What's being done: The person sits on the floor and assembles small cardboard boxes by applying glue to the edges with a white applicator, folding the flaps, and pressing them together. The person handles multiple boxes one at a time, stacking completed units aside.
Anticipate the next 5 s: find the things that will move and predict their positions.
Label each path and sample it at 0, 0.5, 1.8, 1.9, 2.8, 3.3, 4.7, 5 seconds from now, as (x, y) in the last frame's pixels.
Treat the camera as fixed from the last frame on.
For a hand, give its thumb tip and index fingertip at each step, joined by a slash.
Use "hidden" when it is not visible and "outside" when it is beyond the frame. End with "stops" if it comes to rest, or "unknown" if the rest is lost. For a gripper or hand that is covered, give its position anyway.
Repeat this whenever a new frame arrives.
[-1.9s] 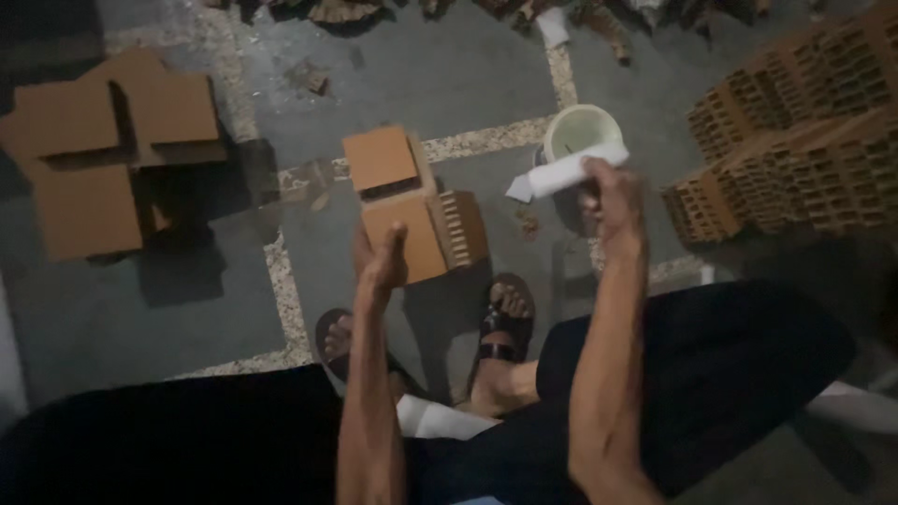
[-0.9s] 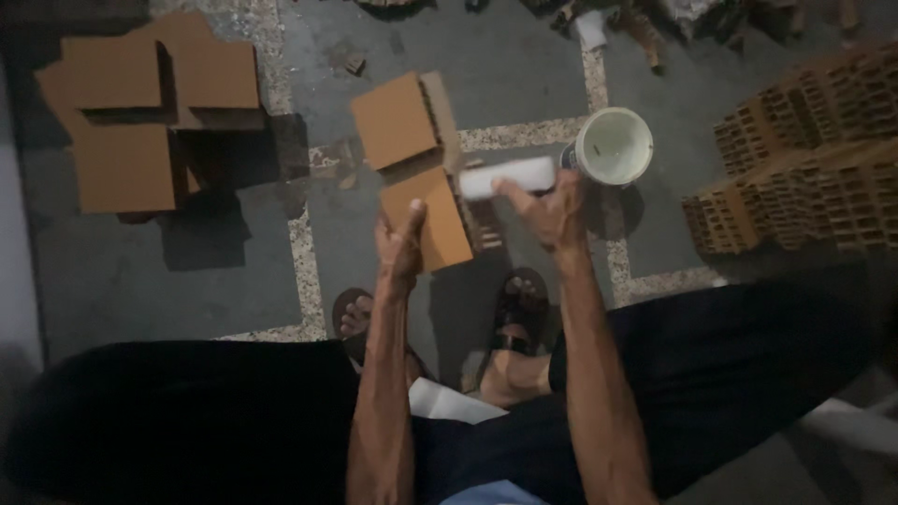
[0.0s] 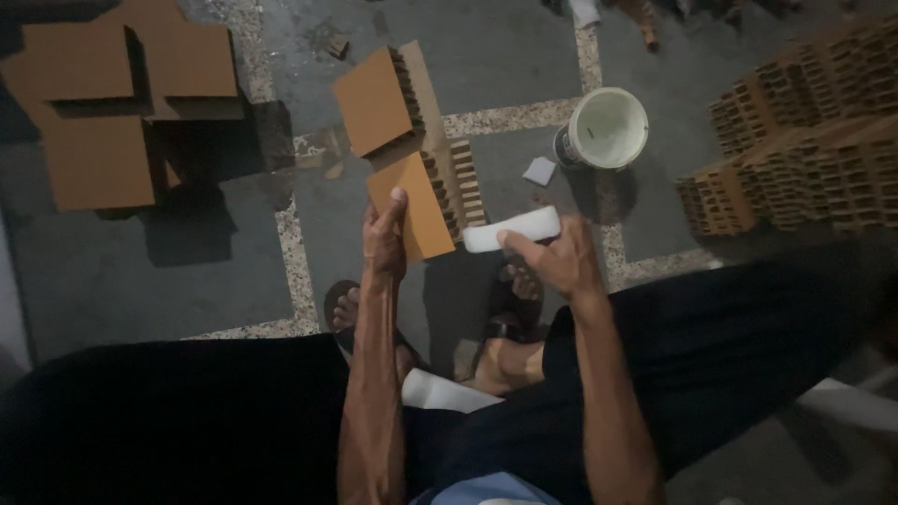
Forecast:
white foam glue applicator: (512, 230) (518, 198) (512, 168) (514, 186) (526, 160) (567, 127) (621, 121) (620, 115)
three-panel honeycomb cardboard box piece: (411, 159) (420, 151) (456, 216) (456, 214) (464, 217) (468, 221) (435, 209) (435, 205)
left hand: (399, 191)/(402, 174) (410, 191)/(419, 175) (431, 191)/(426, 168) (430, 191)/(425, 168) (434, 194)/(437, 171) (437, 197)/(437, 170) (397, 187)/(391, 171) (398, 182)/(394, 162)
right hand: (506, 234)/(518, 224) (511, 205)/(520, 191) (515, 190)/(505, 154) (514, 202)/(505, 171) (528, 177)/(520, 150) (550, 139)/(563, 127) (611, 126)/(634, 118) (614, 119)/(637, 113)

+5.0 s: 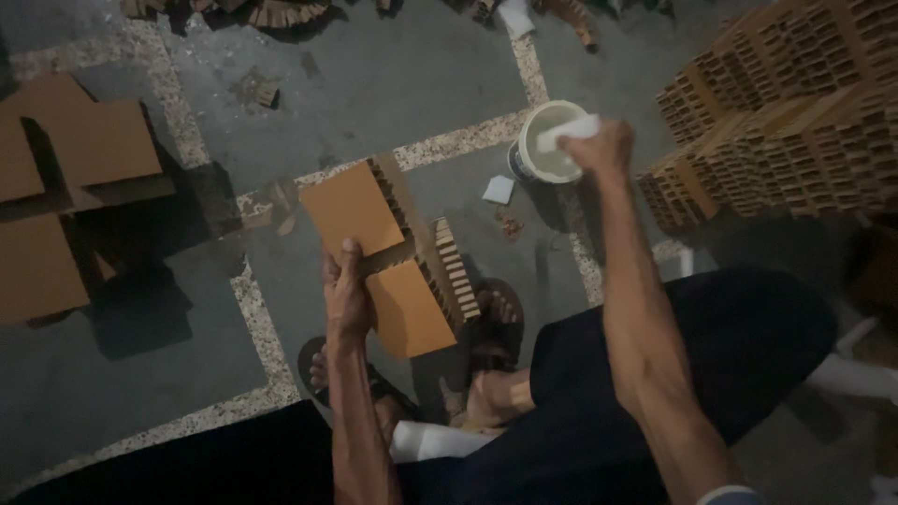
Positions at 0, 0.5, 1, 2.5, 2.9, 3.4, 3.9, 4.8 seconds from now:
white foam glue applicator: (568, 133) (587, 149) (480, 195) (510, 220) (510, 275) (516, 183) (521, 189) (522, 248)
three-panel honeycomb cardboard box piece: (393, 257) (410, 263) (415, 277) (424, 283) (419, 279) (436, 287) (435, 286) (407, 276)
left hand: (351, 243)/(345, 218) (374, 246)/(362, 217) (382, 254)/(380, 225) (390, 259)/(390, 226) (387, 254)/(390, 225) (408, 261)/(403, 224) (407, 262)/(405, 229) (361, 256)/(362, 224)
right hand: (563, 139)/(584, 129) (583, 142)/(581, 154) (469, 211)/(489, 193) (497, 230)/(501, 206) (497, 283)/(510, 261) (503, 202)/(517, 186) (508, 212)/(519, 195) (515, 261)/(516, 252)

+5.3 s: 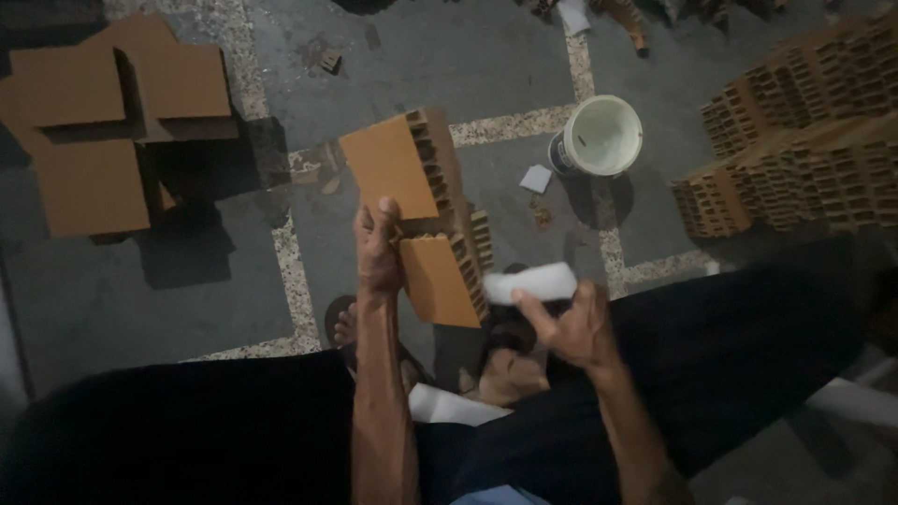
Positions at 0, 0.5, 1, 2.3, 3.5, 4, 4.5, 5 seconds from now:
white foam glue applicator: (530, 285) (639, 124) (640, 115) (503, 206) (522, 126) (594, 194) (533, 118) (592, 154)
three-panel honeycomb cardboard box piece: (424, 224) (378, 205) (383, 180) (442, 163) (444, 179) (463, 181) (508, 230) (501, 227)
left hand: (386, 205)/(401, 185) (320, 212)/(358, 181) (330, 204)/(350, 191) (428, 211)/(429, 195) (439, 214)/(442, 189) (455, 229)/(447, 206) (476, 252)/(467, 220) (468, 256)/(462, 226)
right hand: (519, 301)/(525, 287) (621, 133)/(648, 132) (631, 123)/(650, 122) (490, 216)/(503, 203) (509, 140)/(523, 128) (567, 210)/(579, 184) (523, 146)/(526, 109) (582, 183)/(586, 148)

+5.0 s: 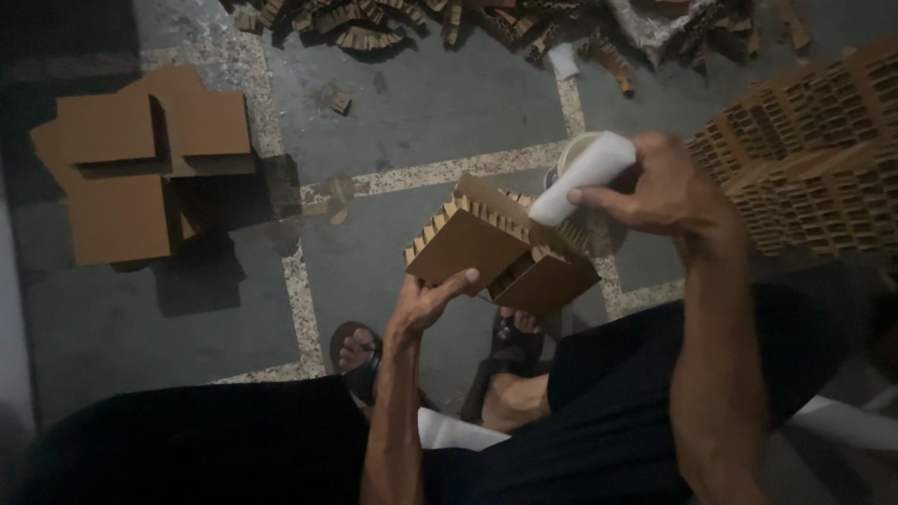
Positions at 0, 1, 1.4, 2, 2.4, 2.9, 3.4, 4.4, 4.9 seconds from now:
white foam glue applicator: (581, 177) (670, 125) (605, 150) (637, 144) (627, 184) (486, 244) (464, 255) (485, 239) (453, 233)
three-panel honeycomb cardboard box piece: (501, 248) (461, 209) (385, 168) (426, 185) (432, 228) (436, 224) (433, 222) (435, 231) (448, 250)
left hand: (470, 275)/(464, 248) (409, 231)/(408, 211) (358, 206)/(361, 180) (402, 233)/(405, 220) (409, 280)/(384, 288) (417, 274)/(397, 292) (417, 270)/(393, 278) (423, 281)/(399, 283) (430, 295)/(403, 294)
right hand: (573, 203)/(576, 172) (659, 142)/(665, 137) (600, 156)/(614, 146) (641, 139)/(644, 145) (631, 176)/(628, 181) (484, 245)/(494, 238) (455, 255)/(465, 242) (472, 251)/(487, 247) (442, 235)/(454, 226)

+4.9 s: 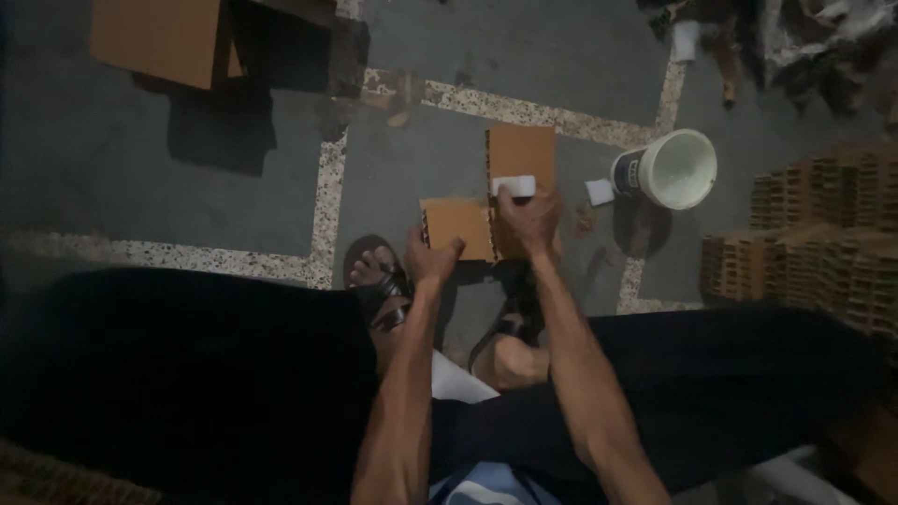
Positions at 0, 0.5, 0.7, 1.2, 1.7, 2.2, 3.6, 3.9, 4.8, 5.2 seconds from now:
white foam glue applicator: (514, 187) (512, 116) (513, 118) (517, 194) (559, 203) (514, 220) (518, 216) (509, 182) (594, 233) (617, 229)
three-panel honeycomb cardboard box piece: (494, 201) (489, 200) (489, 201) (500, 211) (487, 185) (479, 173) (476, 176) (475, 177) (493, 166) (600, 34)
left hand: (459, 240)/(429, 227) (460, 239)/(426, 223) (460, 241)/(427, 224) (459, 234)/(429, 218) (461, 157)/(466, 112) (458, 253)/(463, 226) (459, 245)/(461, 232) (456, 245)/(462, 232) (460, 220)/(436, 216) (514, 146)/(513, 124)
right hand: (503, 184)/(515, 179) (501, 120)/(509, 121) (505, 127)/(512, 130) (512, 193)/(526, 197) (548, 206)/(565, 204) (504, 218)/(516, 212) (505, 221)/(518, 221) (500, 183)/(508, 189) (582, 226)/(594, 228) (606, 220)/(617, 225)

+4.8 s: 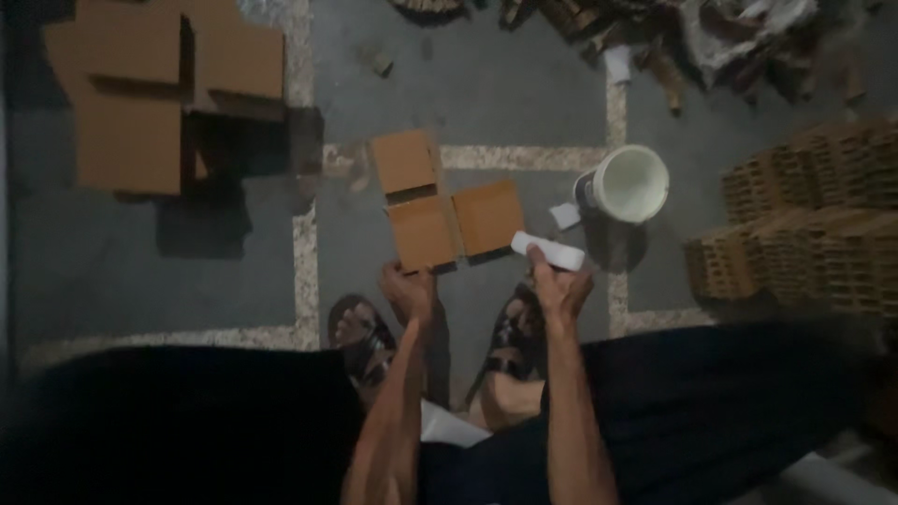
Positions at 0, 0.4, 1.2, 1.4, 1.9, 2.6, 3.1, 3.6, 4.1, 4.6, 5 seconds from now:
white foam glue applicator: (549, 251) (567, 243) (615, 212) (674, 193) (643, 176) (619, 204) (489, 223) (493, 203) (507, 235) (506, 244) (515, 188)
three-panel honeycomb cardboard box piece: (439, 208) (512, 74) stops
three-panel honeycomb cardboard box piece: (161, 84) (161, 84) (149, 79) (263, 67) (431, 208) (441, 241) (441, 223) (431, 197) (433, 192) (438, 193) (452, 220)
left hand: (427, 262)/(405, 262) (464, 183)/(460, 163) (167, 126)/(52, 102) (263, 156)/(165, 141) (448, 246)/(385, 213) (424, 231)/(396, 219) (419, 223)/(406, 221) (418, 216)/(404, 207) (417, 214)/(408, 207) (423, 212)/(415, 205) (432, 219)/(404, 202)
right hand: (534, 247)/(549, 246) (553, 238)/(568, 240) (606, 211)/(611, 212) (659, 193)/(671, 190) (636, 177)/(656, 176) (631, 200)/(624, 202) (481, 227)/(494, 222) (490, 209)/(497, 199) (502, 236)/(509, 227) (501, 242)/(507, 237) (503, 183)/(513, 176)

